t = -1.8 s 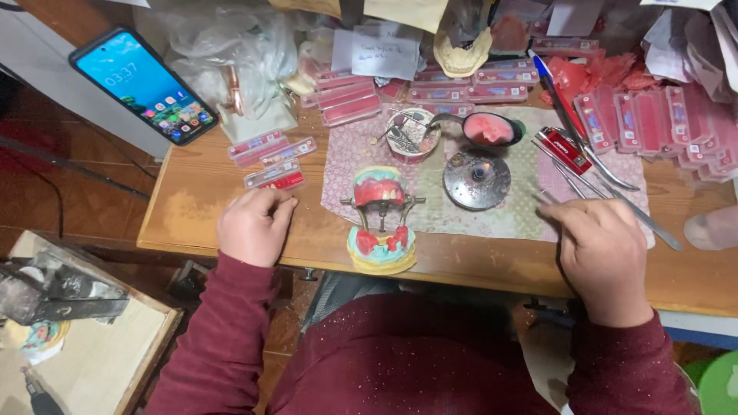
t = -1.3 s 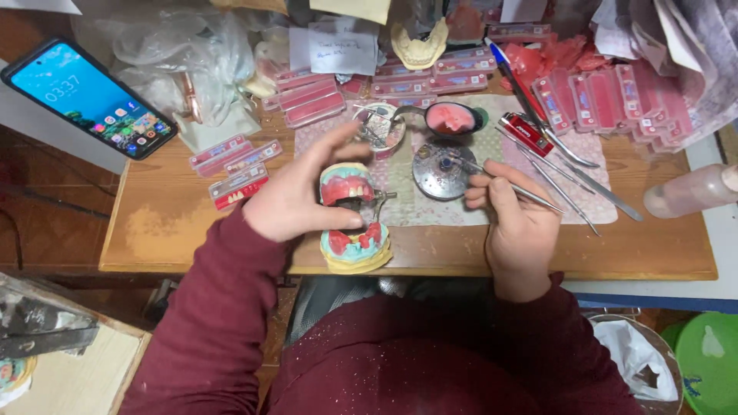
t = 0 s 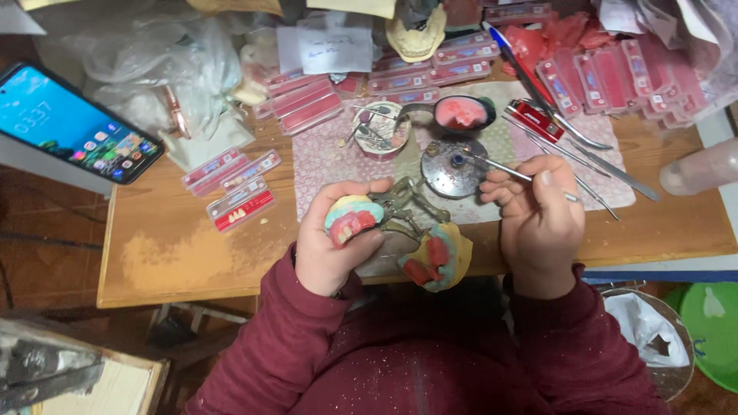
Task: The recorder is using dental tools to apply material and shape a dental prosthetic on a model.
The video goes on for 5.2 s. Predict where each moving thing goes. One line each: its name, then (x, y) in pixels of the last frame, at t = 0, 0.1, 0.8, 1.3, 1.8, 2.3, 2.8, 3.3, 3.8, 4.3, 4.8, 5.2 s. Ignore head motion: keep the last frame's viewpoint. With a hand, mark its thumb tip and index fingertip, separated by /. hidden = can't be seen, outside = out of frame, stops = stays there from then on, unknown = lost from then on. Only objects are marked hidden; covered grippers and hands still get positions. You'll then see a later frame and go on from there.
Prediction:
metal wax carving tool: (521, 176) (540, 165) (523, 178) (397, 272) (388, 257) (521, 183) (516, 184) (516, 183) (513, 196) (380, 289) (371, 264) (364, 259)
right hand: (548, 172)/(526, 165) (560, 159)/(537, 156) (556, 174)/(528, 179) (408, 274)/(397, 252) (408, 280)/(396, 261) (530, 167)/(515, 167) (528, 170)/(509, 169) (529, 172)/(509, 172) (521, 177)/(501, 178) (379, 301)/(376, 262) (392, 291)/(375, 254) (393, 293)/(372, 258)

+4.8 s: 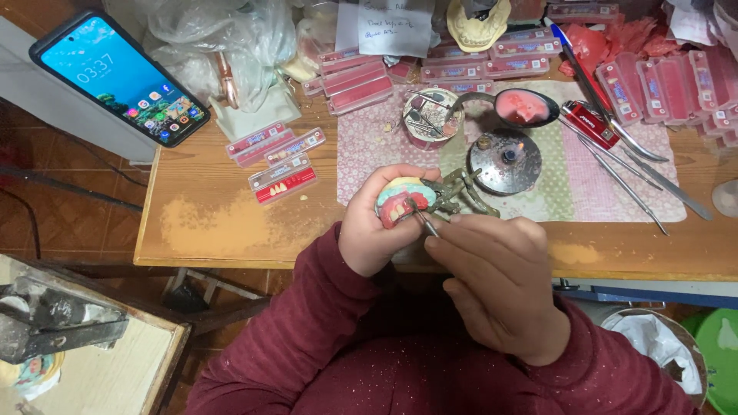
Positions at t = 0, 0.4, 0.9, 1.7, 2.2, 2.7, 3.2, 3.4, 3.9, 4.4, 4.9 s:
metal articulator with dental models: (442, 203) (441, 202) (440, 199) (445, 213) (440, 210) (375, 219) (231, 245) (234, 250) (220, 249) (181, 255) (198, 254)
metal wax carving tool: (444, 248) (441, 241) (440, 237) (568, 232) (654, 163) (591, 195) (569, 195) stops
left hand: (421, 218)/(422, 174) (423, 220)/(423, 174) (419, 220)/(422, 172) (423, 218)/(421, 174) (416, 210)/(414, 171) (347, 217)/(331, 178) (191, 255)/(167, 225) (194, 264)/(169, 231) (178, 259)/(141, 225) (135, 261)/(88, 229) (158, 259)/(118, 226)
right hand: (443, 279)/(432, 239) (447, 280)/(432, 242) (453, 276)/(433, 240) (538, 219)/(517, 198) (627, 163)/(607, 160) (575, 190)/(575, 181) (351, 308)/(328, 249) (421, 292)/(413, 235) (712, 304)/(720, 308) (322, 210)/(325, 199) (307, 203)/(308, 197)

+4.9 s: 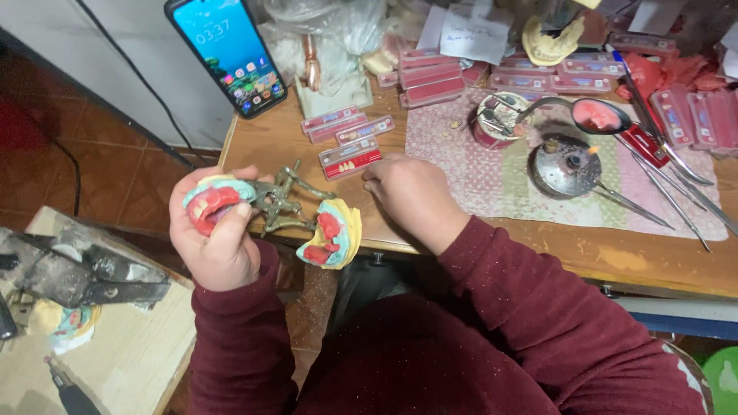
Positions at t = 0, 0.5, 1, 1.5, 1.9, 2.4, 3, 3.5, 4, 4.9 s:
metal articulator with dental models: (274, 211) (286, 206) (282, 210) (283, 212) (375, 212) (463, 199) (490, 218) (497, 223) (500, 231) (503, 236)
small ivory artificial tooth: hidden hidden hidden hidden hidden hidden hidden (519, 217) (516, 229) (524, 234)
left hand: (241, 209)/(214, 172) (255, 204)/(227, 165) (251, 201)/(220, 169) (251, 206)/(222, 170) (347, 190)/(332, 154) (446, 172)/(446, 134) (497, 220)/(497, 171) (505, 215)/(508, 173) (511, 221)/(512, 184) (515, 226)/(523, 187)
right hand: (369, 185)/(370, 179) (379, 187)/(379, 181) (370, 180)/(388, 174) (373, 178)/(380, 174) (454, 197)/(458, 191) (536, 221)/(530, 206) (512, 217)/(519, 211) (508, 224)/(526, 221) (512, 236)/(524, 232) (516, 234)/(532, 231)

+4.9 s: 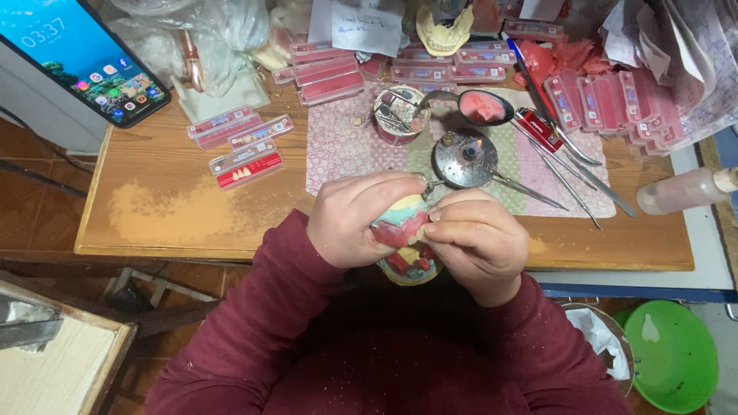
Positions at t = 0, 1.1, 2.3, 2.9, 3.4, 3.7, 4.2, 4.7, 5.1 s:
right hand: (420, 231)/(431, 228) (419, 232)/(436, 230) (420, 235)/(434, 234) (419, 232)/(436, 229) (417, 231)/(435, 230) (417, 228)/(434, 220) (438, 222)/(428, 211) (450, 218)/(431, 202) (421, 235)/(433, 223)

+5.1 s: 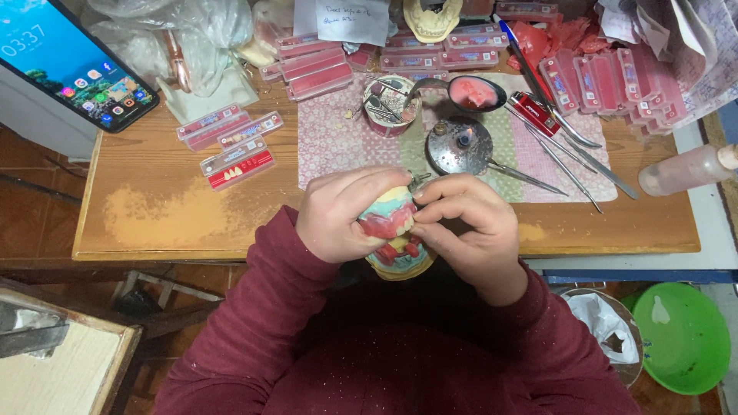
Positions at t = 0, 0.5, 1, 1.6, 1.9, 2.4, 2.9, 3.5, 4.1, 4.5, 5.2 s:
metal articulator with dental models: (393, 229) (393, 231) (393, 230) (393, 222) (397, 215) (414, 219) (413, 226) (408, 230) stops
left hand: (405, 217)/(403, 176) (407, 220)/(405, 177) (407, 219)/(405, 178) (400, 220)/(401, 166) (396, 214)/(404, 152) (400, 295)/(426, 171) (404, 288)/(430, 183) (406, 271)/(425, 193) stops
right hand: (413, 228)/(423, 216) (412, 230)/(420, 220) (411, 229)/(421, 221) (422, 289)/(427, 181) (406, 275)/(421, 170) (405, 272)/(428, 177) (400, 272)/(429, 190) (398, 283)/(435, 219) (396, 282)/(425, 225) stops

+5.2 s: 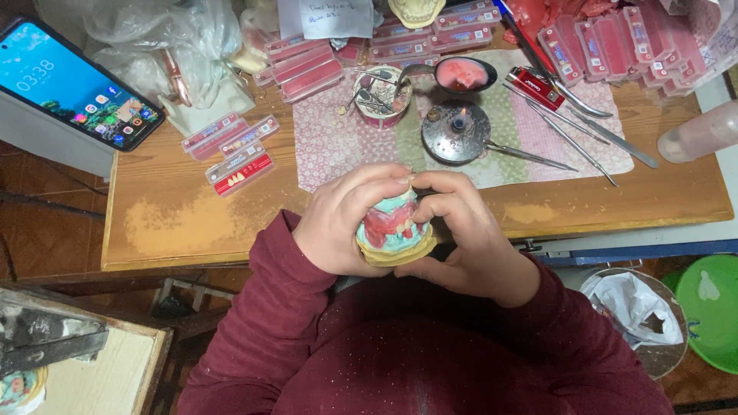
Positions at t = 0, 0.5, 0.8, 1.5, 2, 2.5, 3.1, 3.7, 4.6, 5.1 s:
metal articulator with dental models: (393, 224) (394, 223) (394, 223) (394, 224) (391, 224) (386, 215) (386, 193) (382, 194) stops
metal wax carving tool: (522, 154) (522, 154) (522, 154) (522, 154) (522, 154) (522, 154) (521, 154) (537, 172) (519, 142) (496, 235)
left hand: (402, 260)/(402, 184) (399, 258)/(403, 183) (398, 260)/(402, 183) (400, 257)/(400, 182) (400, 258)/(400, 182) (385, 289)/(392, 165) (382, 256)/(333, 133) (410, 261)/(399, 207) (410, 257)/(402, 209) (410, 253)/(402, 207)
right hand: (399, 276)/(419, 216) (398, 276)/(424, 212) (398, 273)/(419, 211) (400, 269)/(419, 212) (397, 272)/(427, 214) (400, 263)/(418, 236) (521, 155)/(534, 155) (511, 157)/(505, 153) (518, 131)/(498, 118) (436, 222)/(466, 229)

